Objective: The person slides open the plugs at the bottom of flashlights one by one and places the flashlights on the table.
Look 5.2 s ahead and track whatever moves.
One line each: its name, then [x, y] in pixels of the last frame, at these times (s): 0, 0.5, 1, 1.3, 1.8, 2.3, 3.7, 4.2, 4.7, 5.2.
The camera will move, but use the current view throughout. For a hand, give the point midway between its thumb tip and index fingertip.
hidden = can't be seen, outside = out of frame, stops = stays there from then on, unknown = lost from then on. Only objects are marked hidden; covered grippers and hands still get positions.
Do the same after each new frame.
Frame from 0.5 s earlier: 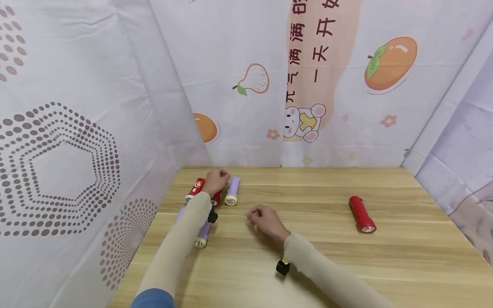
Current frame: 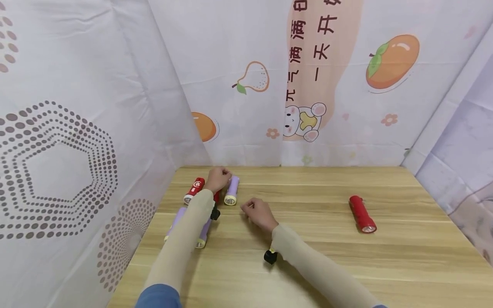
purple flashlight with yellow rim: [232, 191] [232, 191] [232, 191] [232, 190] [233, 190] [233, 190] [234, 192] [237, 194] [244, 199] [251, 203]
left hand: [229, 175] [229, 176] [229, 177] [229, 178] [230, 179] [230, 177] [231, 177] [233, 179] [240, 183] [246, 186]
right hand: [241, 209] [236, 204] [231, 205] [230, 203] [230, 203] [230, 204] [231, 206] [235, 208] [243, 213] [251, 217]

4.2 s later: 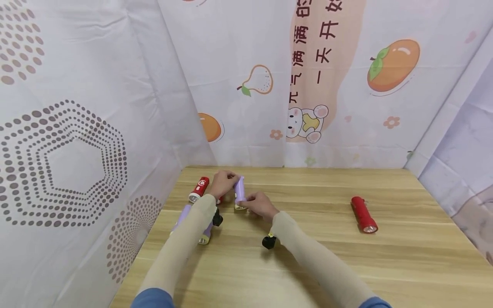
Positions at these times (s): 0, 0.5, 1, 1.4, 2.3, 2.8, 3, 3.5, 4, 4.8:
purple flashlight with yellow rim: [240, 192] [247, 197] [254, 201] [258, 205] [268, 212] [273, 216] [275, 218] [280, 222] [283, 226] [283, 227]
left hand: [237, 178] [243, 182] [249, 185] [253, 189] [263, 196] [267, 200] [270, 202] [275, 207] [279, 208] [279, 209]
right hand: [238, 205] [246, 210] [254, 215] [259, 219] [269, 227] [274, 231] [276, 233] [282, 238] [285, 241] [285, 242]

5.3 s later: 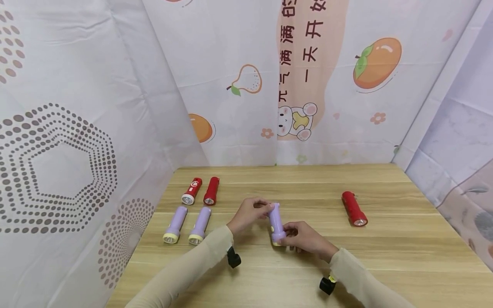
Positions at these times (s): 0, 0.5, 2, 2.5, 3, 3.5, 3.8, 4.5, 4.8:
left hand: [271, 207] [273, 209] [280, 225] [280, 225] [279, 220] stops

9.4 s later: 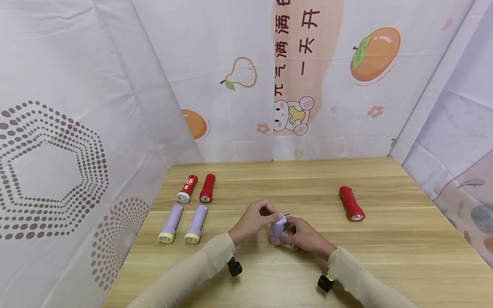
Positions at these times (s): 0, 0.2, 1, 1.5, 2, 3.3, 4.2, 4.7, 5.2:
purple flashlight with yellow rim: [277, 228] [277, 229] [277, 228] [277, 228] [277, 228] [276, 228] [279, 226] [282, 224] [287, 222]
left hand: [278, 218] [278, 218] [277, 222] [277, 223] [277, 223] [277, 217] [281, 214] [285, 210] [288, 207]

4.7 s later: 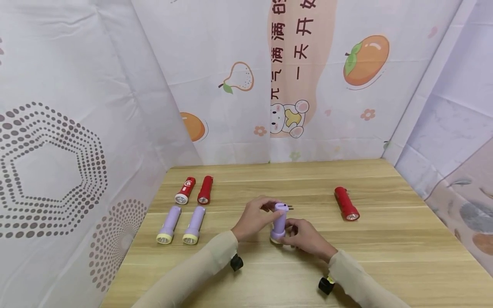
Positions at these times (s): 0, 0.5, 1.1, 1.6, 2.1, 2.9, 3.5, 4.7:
purple flashlight with yellow rim: [279, 223] [283, 221] [287, 219] [290, 220] [290, 214] [294, 211] [299, 209] [310, 206]
left hand: [281, 209] [285, 207] [286, 204] [290, 205] [289, 198] [293, 194] [298, 193] [308, 191]
right hand: [277, 236] [282, 234] [286, 233] [289, 233] [292, 228] [296, 225] [302, 224] [313, 219]

